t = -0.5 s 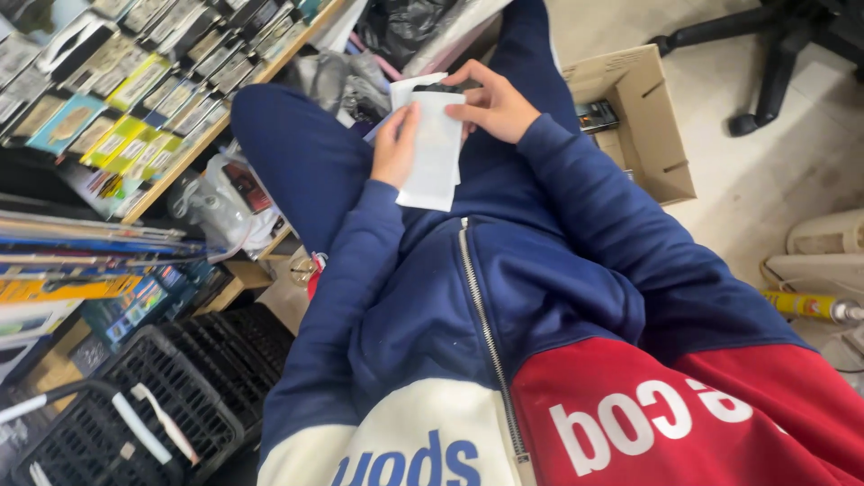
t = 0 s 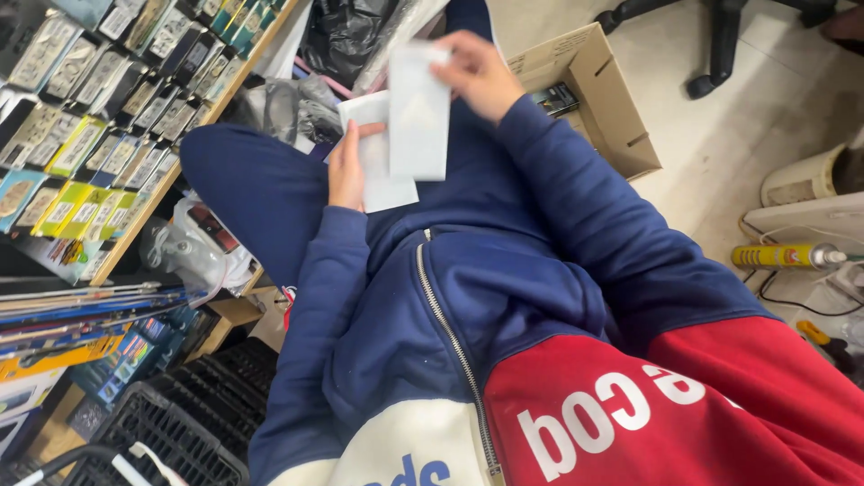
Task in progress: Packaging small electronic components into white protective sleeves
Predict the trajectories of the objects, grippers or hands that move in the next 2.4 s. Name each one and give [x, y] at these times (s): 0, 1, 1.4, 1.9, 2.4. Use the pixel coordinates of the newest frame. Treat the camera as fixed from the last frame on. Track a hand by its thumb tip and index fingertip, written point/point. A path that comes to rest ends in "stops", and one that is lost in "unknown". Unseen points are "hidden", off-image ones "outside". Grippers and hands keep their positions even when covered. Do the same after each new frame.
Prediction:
white protective sleeve: [419, 112] [561, 183] [601, 173] stops
left hand: [351, 123]/[383, 128] [361, 132]/[379, 129] [361, 136]/[377, 127] [384, 145]/[381, 118] [380, 131]/[374, 121]
right hand: [432, 68]/[434, 53] [583, 153]/[596, 145] [433, 58]/[431, 49] [392, 106]/[388, 90] [394, 89]/[390, 100]

